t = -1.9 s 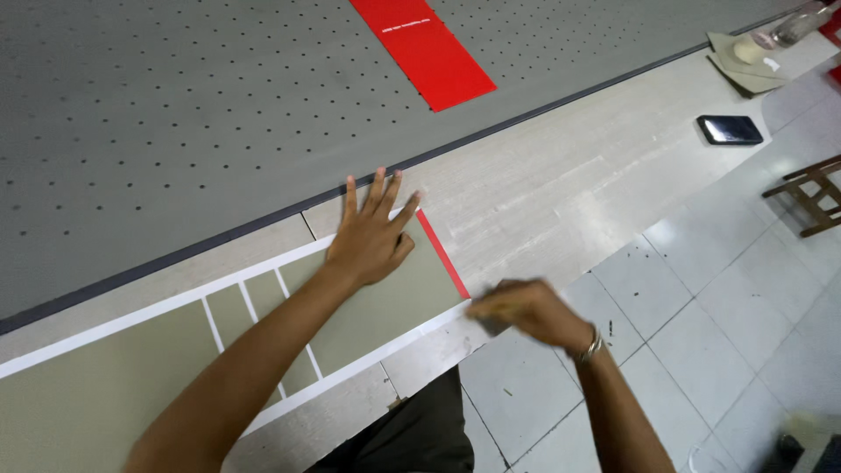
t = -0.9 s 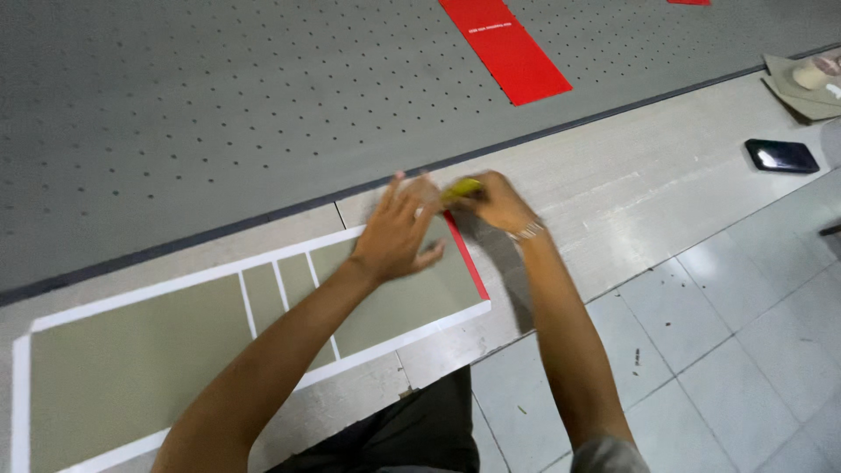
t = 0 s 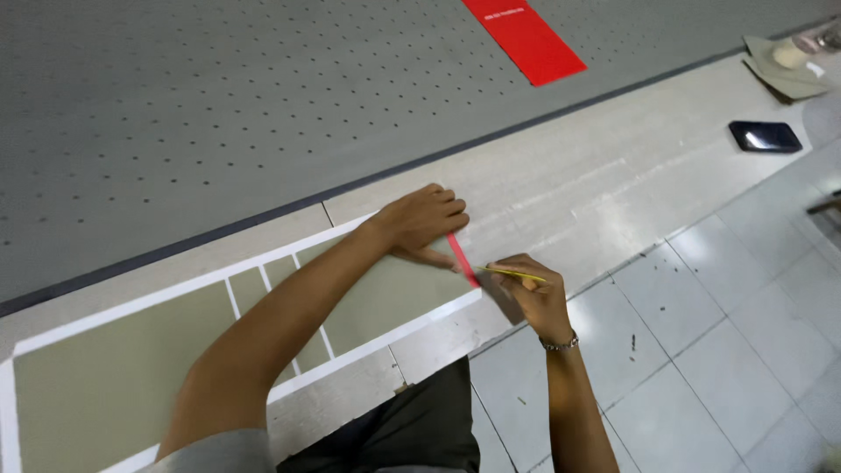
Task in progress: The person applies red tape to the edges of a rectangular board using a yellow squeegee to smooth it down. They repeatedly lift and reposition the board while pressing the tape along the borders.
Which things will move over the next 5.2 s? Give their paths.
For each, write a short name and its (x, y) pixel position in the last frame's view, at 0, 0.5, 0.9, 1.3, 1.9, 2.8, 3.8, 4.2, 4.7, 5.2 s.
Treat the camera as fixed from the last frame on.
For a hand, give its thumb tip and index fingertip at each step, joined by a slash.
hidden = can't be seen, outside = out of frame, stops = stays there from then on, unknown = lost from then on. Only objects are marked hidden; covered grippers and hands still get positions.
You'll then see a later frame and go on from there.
yellow plastic squeegee: (518, 275) (324, 449) (395, 337) (443, 293) (502, 365) (496, 360) (422, 303) (429, 324) (433, 242) (439, 234)
rectangular board with red cover: (269, 328) (217, 288) (216, 352) (245, 351) (239, 389) (225, 390) (255, 361) (250, 358) (244, 363) (244, 363)
left hand: (458, 272)/(452, 229) (81, 124)/(43, 173) outside (213, 332)/(190, 295) (426, 360)/(444, 304) (411, 412)/(443, 354) (429, 255)/(436, 247) (412, 251)/(428, 231) (399, 233)/(412, 204) (394, 235)/(407, 203)
right hand: (495, 280)/(490, 270) outside/(291, 453) (383, 337)/(355, 328) (441, 301)/(417, 291) (494, 356)/(487, 348) (473, 350)/(476, 348) (437, 314)/(423, 286) (434, 331)/(412, 307) (439, 241)/(420, 231) (439, 243)/(432, 238)

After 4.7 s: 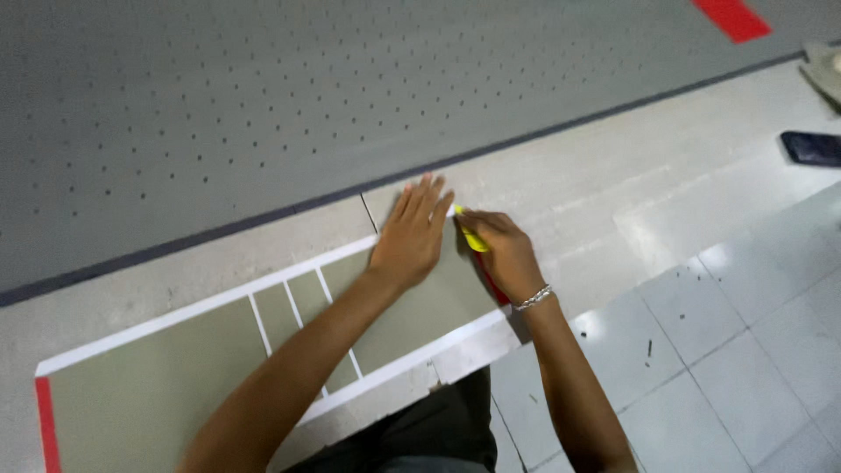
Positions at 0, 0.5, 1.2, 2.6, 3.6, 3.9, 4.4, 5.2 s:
yellow plastic squeegee: (472, 235) (479, 227) (472, 194) (423, 196) (392, 225) (356, 247) (338, 266) (309, 246)
rectangular board with red cover: (282, 344) (282, 344) (278, 349) (220, 343) (229, 342) (231, 347) (237, 333) (259, 335)
left hand: (438, 225)/(452, 196) (433, 226)/(447, 194) (403, 346)/(403, 288) (358, 309)/(302, 226) (319, 270)/(311, 270) (319, 275)/(314, 275) (271, 284)/(261, 247) (255, 282)/(262, 279)
right hand: (477, 235)/(459, 223) (479, 236)/(471, 230) (468, 209)/(477, 206) (419, 211)/(420, 199) (412, 236)/(396, 235) (379, 262)/(356, 266) (347, 269)/(333, 263) (317, 250)/(287, 247)

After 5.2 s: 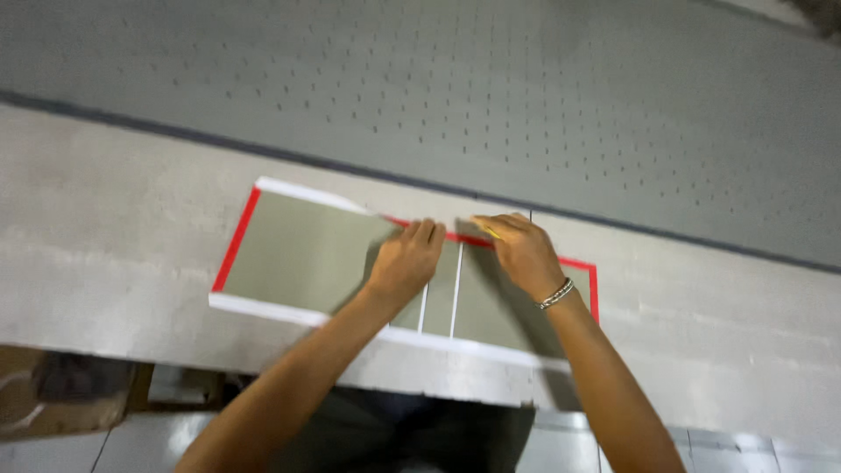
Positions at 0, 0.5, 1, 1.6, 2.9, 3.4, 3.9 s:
yellow plastic squeegee: (490, 231) (459, 220) (400, 250) (376, 210) (299, 197) (321, 229) (656, 309)
rectangular board with red cover: (407, 280) (392, 289) (402, 297) (416, 301) (418, 307) (407, 289) (429, 284)
left hand: (430, 237)/(434, 238) (363, 235)/(370, 233) (364, 233)/(365, 239) (325, 225)/(326, 223) (253, 220)/(256, 213) (240, 223)/(248, 206) (318, 238)/(304, 190)
right hand: (493, 238)/(473, 224) (468, 229)/(452, 216) (406, 259)/(383, 255) (383, 223)/(388, 207) (309, 202)/(296, 206) (342, 224)/(304, 234) (643, 308)/(640, 303)

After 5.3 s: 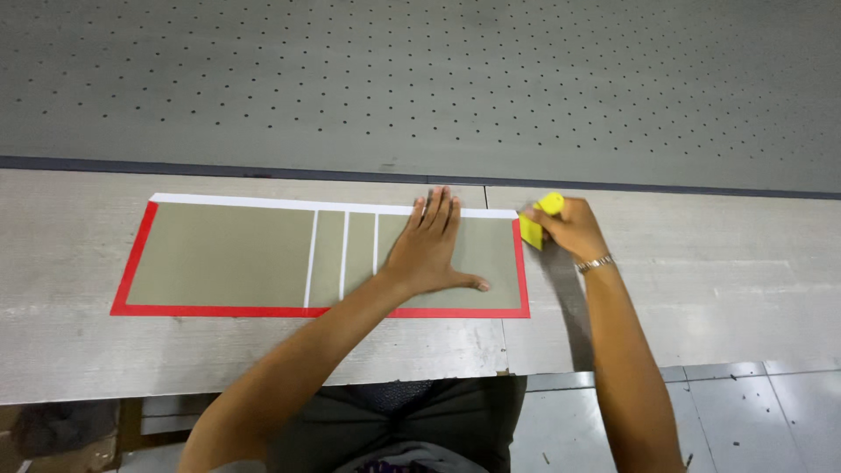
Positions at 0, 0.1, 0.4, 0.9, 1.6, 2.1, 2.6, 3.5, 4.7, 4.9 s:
yellow plastic squeegee: (537, 218) (534, 210) (520, 220) (492, 252) (497, 205) (469, 195) (414, 245) (361, 232) (287, 234) (284, 201)
left hand: (485, 294)/(456, 204) (487, 296)/(455, 203) (485, 276)/(455, 218) (456, 243)/(449, 235) (447, 236)/(448, 232) (397, 236)/(400, 215) (381, 230)/(386, 201) (330, 218)/(336, 212) (221, 223)/(229, 225) (211, 228)/(219, 237)
right hand: (530, 218)/(546, 231) (527, 208)/(543, 220) (506, 223)/(500, 218) (503, 255)/(482, 250) (508, 215)/(484, 203) (487, 211)/(466, 201) (420, 247)/(408, 240) (372, 234)/(355, 229) (293, 239)/(285, 240) (298, 201)/(282, 201)

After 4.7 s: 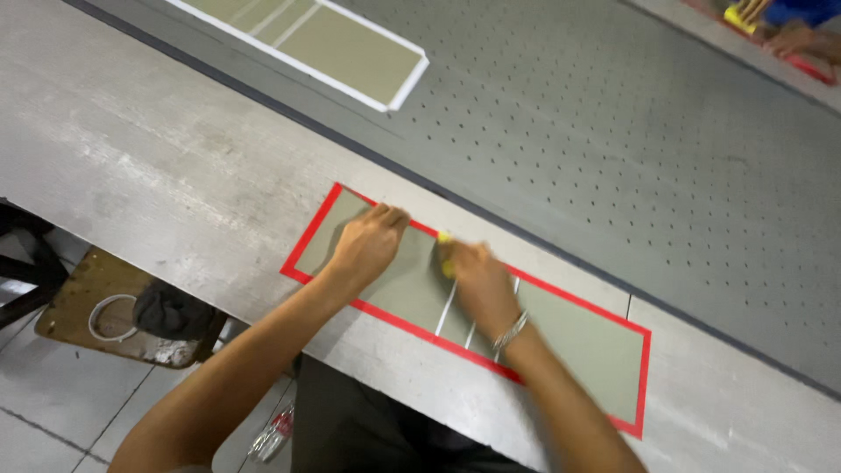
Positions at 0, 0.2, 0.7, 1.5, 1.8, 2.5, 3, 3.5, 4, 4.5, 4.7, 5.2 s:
yellow plastic squeegee: (447, 255) (453, 223) (398, 216) (353, 199) (356, 201) (665, 353) (690, 379) (757, 391) (740, 386) (659, 346) (603, 341) outside
rectangular board with red cover: (464, 302) (449, 289) (428, 286) (440, 299) (436, 290) (489, 310) (585, 332) (743, 120) (743, 148) stops
rectangular board with red cover: (269, 21) (269, 21) (269, 21) (269, 21) (269, 21) (269, 21) (269, 21) (269, 21) (269, 21) (342, 167) (395, 222) (524, 383)
left hand: (400, 221)/(401, 224) (387, 220)/(388, 229) (320, 203)/(326, 204) (326, 198)/(323, 177) (319, 200)/(324, 179) (317, 199)/(323, 181) (356, 194)/(350, 172) (627, 195)/(638, 174) (592, 219)/(586, 189) (435, 213)/(439, 172) (461, 273)/(472, 228) (534, 434)/(541, 371)
right hand: (450, 262)/(442, 259) (465, 229)/(451, 222) (401, 219)/(392, 212) (365, 204)/(342, 201) (368, 207)/(343, 205) (680, 369)/(650, 349) (691, 387)/(677, 353) (740, 392)/(747, 367) (734, 389)/(732, 364) (660, 343)/(657, 330) (610, 335)/(598, 338) outside

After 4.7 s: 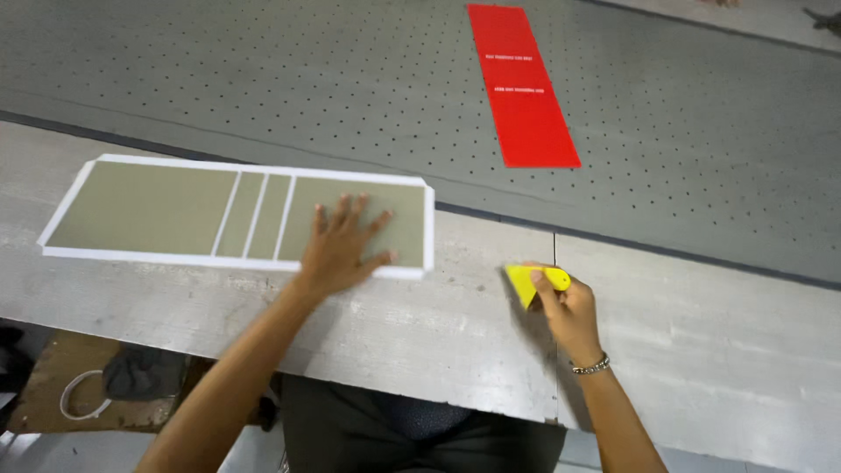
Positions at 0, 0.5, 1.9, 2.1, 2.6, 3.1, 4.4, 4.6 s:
yellow plastic squeegee: (535, 281) (554, 448) (571, 359) (610, 367) (611, 335) (600, 337) (638, 281) (640, 286)
rectangular board with red cover: (244, 214) (320, 301) (415, 306) (419, 305) (421, 303) (417, 301) (424, 300) (426, 299)
left hand: (392, 257)/(392, 213) (484, 382)/(478, 323) (595, 313)/(604, 313) (584, 326)/(617, 310) (587, 302)/(605, 298) (584, 290)/(607, 281) (595, 356)/(609, 320) (594, 355)/(610, 320)
right hand: (536, 274)/(531, 281) (551, 429)/(538, 431) (579, 377)/(574, 346) (610, 410)/(613, 364) (613, 351)/(603, 330) (605, 347)/(587, 333) (635, 284)/(639, 295) (633, 290)/(634, 296)

